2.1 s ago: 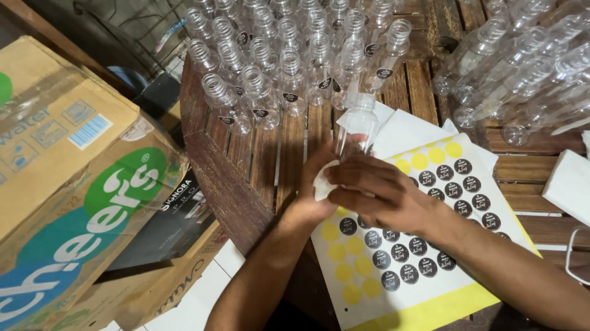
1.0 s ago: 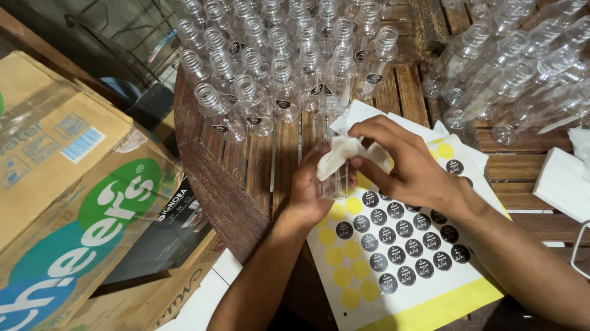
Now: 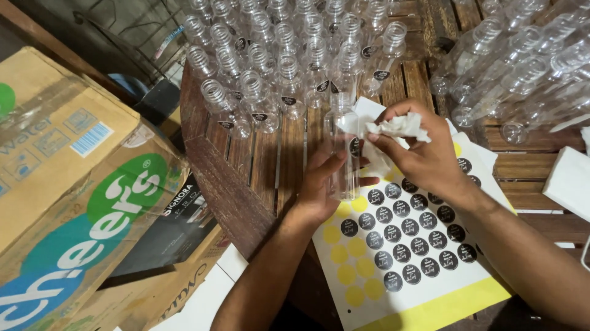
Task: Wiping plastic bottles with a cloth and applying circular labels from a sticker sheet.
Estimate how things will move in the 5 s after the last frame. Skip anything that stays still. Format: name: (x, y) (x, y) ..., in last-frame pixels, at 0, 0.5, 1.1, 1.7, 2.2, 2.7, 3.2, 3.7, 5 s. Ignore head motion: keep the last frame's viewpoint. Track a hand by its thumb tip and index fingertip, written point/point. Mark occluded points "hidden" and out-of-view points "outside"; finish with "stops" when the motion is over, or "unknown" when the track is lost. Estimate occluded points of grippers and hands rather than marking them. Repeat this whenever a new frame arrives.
clear plastic bottle: (343, 149) (322, 144) (314, 144) (326, 149) (336, 150) (311, 145) (313, 147) (337, 152) (334, 146)
white wiping cloth: (387, 133) (386, 130) (399, 114) (377, 140) (380, 139) (360, 139) (349, 135) (354, 134) (333, 171)
left hand: (345, 148)/(352, 137) (322, 149)/(327, 142) (312, 146)/(321, 138) (322, 159)/(340, 132) (337, 161)/(341, 139) (308, 153)/(321, 131) (315, 156)/(323, 135) (338, 162)/(346, 140) (325, 141)/(341, 128)
right hand: (374, 137)/(385, 123) (375, 132)/(383, 111) (417, 101)/(439, 74) (379, 134)/(382, 113) (368, 145)/(374, 116) (381, 129)/(382, 115) (368, 150)/(365, 132) (360, 146)/(348, 131) (329, 201)/(324, 192)

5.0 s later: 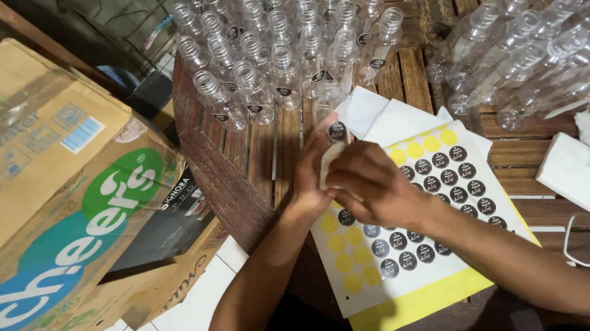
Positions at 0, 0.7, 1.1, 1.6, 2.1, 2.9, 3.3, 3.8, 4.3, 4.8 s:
clear plastic bottle: (332, 136) (351, 149) (350, 150) (346, 153) (346, 146) (345, 145) (351, 154) (349, 149) (364, 161) (364, 171)
white wiping cloth: (331, 162) (335, 163) (358, 112) (354, 113) (383, 137) (361, 201) (376, 171) (373, 171) (401, 127) (395, 146)
left hand: (322, 131)/(338, 117) (324, 139)/(349, 136) (333, 138)/(357, 130) (328, 130)/(350, 132) (328, 131)/(340, 125) (331, 136)/(347, 132) (339, 140)/(354, 134) (335, 136)/(350, 127) (346, 147)/(371, 140) (351, 156)/(376, 153)
right hand: (328, 191)/(322, 182) (349, 170)/(336, 166) (371, 138)/(353, 133) (364, 137)/(345, 136) (355, 151)/(346, 152) (347, 188)/(332, 181) (366, 160)/(347, 149) (361, 153)/(349, 143) (395, 103)/(390, 94) (400, 122)/(372, 122)

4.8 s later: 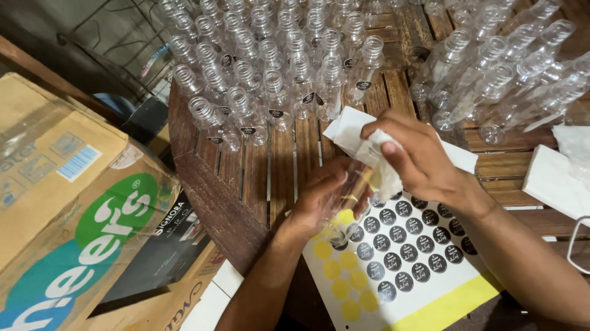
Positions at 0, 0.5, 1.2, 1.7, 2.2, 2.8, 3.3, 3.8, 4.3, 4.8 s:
clear plastic bottle: (355, 188) (363, 173) (391, 148) (342, 120) (371, 135) (373, 137) (369, 136) (366, 140) (357, 138) (343, 139)
white wiping cloth: (383, 164) (391, 156) (425, 126) (337, 168) (340, 203) (350, 196) (345, 197) (409, 122) (415, 112) (385, 124)
left hand: (342, 175)/(366, 171) (341, 177)/(359, 156) (375, 195)/(371, 153) (319, 142)/(338, 134) (342, 166)/(348, 153) (326, 155)/(355, 158) (336, 160)/(353, 154) (348, 166)/(341, 140) (341, 164)/(304, 133) (329, 160)/(296, 140)
right hand: (386, 141)/(360, 141) (396, 124)/(382, 136) (436, 97)/(410, 93) (332, 194)/(321, 153) (328, 190)/(317, 162) (343, 167)/(326, 164) (336, 164)/(322, 155) (414, 98)/(386, 95) (424, 82)/(414, 87) (393, 104)/(373, 98)

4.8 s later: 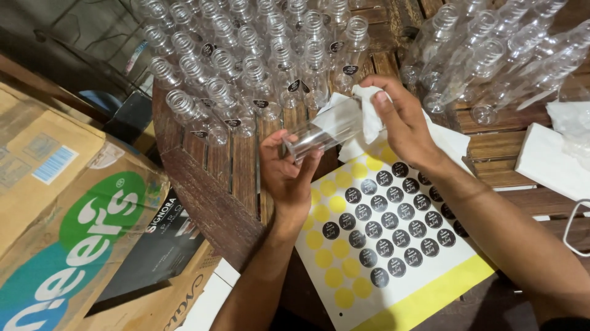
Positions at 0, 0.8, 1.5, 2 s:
clear plastic bottle: (328, 129) (344, 135) (320, 163) (331, 185)
white wiping cloth: (371, 110) (390, 115) (336, 175) (349, 159)
left hand: (315, 151)/(281, 132) (323, 149)/(302, 136) (296, 139)/(317, 127) (324, 157)/(345, 159)
right hand: (378, 89)/(358, 83) (405, 89)/(378, 107) (335, 164)/(326, 150) (345, 147)/(320, 127)

